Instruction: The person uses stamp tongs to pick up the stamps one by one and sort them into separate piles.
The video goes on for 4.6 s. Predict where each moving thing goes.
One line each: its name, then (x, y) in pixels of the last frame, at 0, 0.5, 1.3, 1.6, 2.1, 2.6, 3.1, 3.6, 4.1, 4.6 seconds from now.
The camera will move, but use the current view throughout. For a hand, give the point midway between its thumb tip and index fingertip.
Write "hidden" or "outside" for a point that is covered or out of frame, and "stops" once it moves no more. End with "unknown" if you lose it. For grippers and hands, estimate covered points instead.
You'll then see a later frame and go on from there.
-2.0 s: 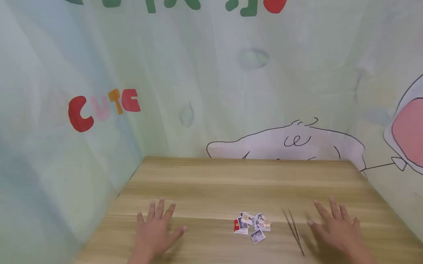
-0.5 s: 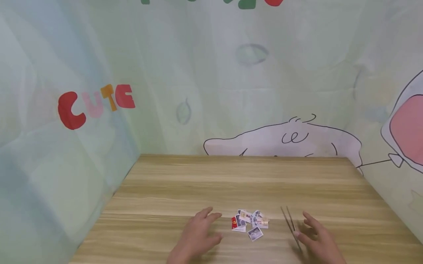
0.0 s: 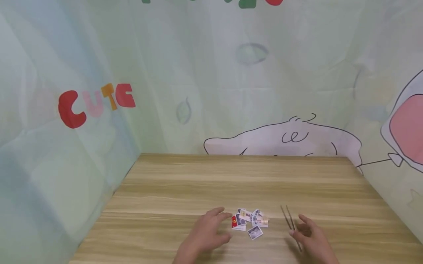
left hand: (223, 223) (232, 227) (244, 229) (247, 228) (247, 231) (246, 231) stops
right hand: (285, 221) (282, 222) (281, 224) (281, 223) (281, 224) (282, 225) (284, 226) (283, 228) (285, 231) (283, 232)

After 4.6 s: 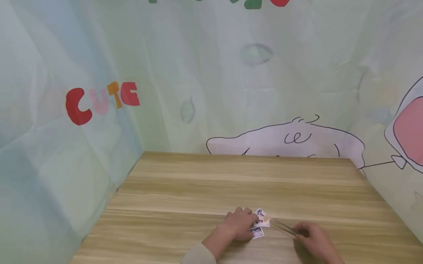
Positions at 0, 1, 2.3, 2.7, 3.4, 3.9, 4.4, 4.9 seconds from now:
metal stamp tongs: (287, 229) (283, 230) (292, 221) (293, 215) (293, 205) (300, 202) (305, 198) (305, 198)
cream illustrated stamp: (264, 221) (263, 220) (272, 210) (273, 204) (274, 193) (282, 188) (289, 186) (290, 187)
left hand: (248, 227) (248, 227) (239, 222) (234, 223) stops
right hand: (285, 232) (277, 232) (289, 223) (289, 217) (288, 208) (295, 205) (302, 201) (302, 201)

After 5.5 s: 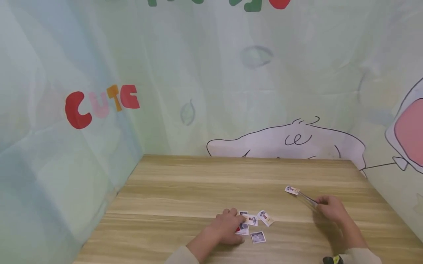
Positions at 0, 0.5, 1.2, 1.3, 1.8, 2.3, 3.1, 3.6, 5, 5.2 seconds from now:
metal stamp tongs: (310, 199) (312, 200) (301, 206) (300, 207) (295, 211) (285, 217) (276, 222) (272, 223) (274, 219) (274, 218)
right hand: (308, 203) (309, 204) (298, 210) (298, 210) (293, 214) (282, 219) (273, 224) (269, 224) (270, 221) (270, 220)

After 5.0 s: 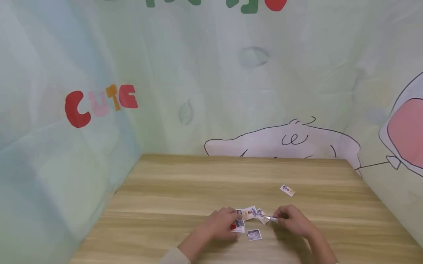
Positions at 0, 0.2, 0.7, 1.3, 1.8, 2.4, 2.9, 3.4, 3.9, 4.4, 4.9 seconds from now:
metal stamp tongs: (270, 217) (270, 216) (273, 209) (276, 204) (285, 204) (292, 206) (299, 205) (305, 205) (307, 204) stops
cream illustrated stamp: (249, 213) (250, 212) (254, 201) (258, 195) (267, 194) (274, 194) (281, 194) (288, 193) stops
left hand: (232, 225) (230, 228) (229, 233) stops
right hand: (266, 219) (266, 218) (269, 211) (272, 205) (281, 206) (289, 207) (296, 207) (302, 207) (304, 205) stops

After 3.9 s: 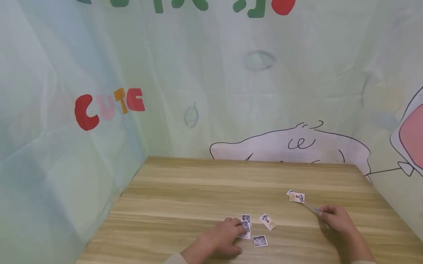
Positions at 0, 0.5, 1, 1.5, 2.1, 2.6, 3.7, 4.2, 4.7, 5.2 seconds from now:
metal stamp tongs: (315, 210) (317, 208) (316, 210) (311, 212) (304, 212) (294, 213) (271, 224) (266, 228) stops
right hand: (311, 211) (314, 210) (312, 212) (308, 215) (301, 216) (291, 216) (269, 225) (265, 228) (263, 230) (262, 231)

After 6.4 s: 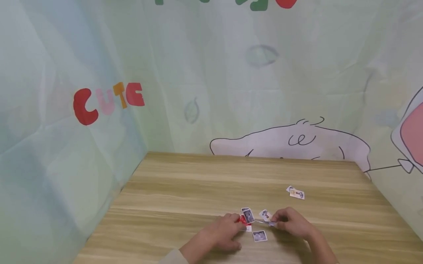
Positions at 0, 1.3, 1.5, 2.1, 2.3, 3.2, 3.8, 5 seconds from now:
metal stamp tongs: (267, 223) (274, 208) (274, 205) (271, 200) (270, 198) (270, 196) (272, 197) (275, 197)
dark purple stamp: (249, 216) (257, 198) (257, 194) (256, 189) (255, 186) (257, 185) (259, 187) (262, 189)
left hand: (235, 238) (250, 247) (248, 248) (248, 245) stops
right hand: (265, 224) (272, 208) (271, 206) (268, 202) (267, 200) (267, 198) (268, 200) (272, 199)

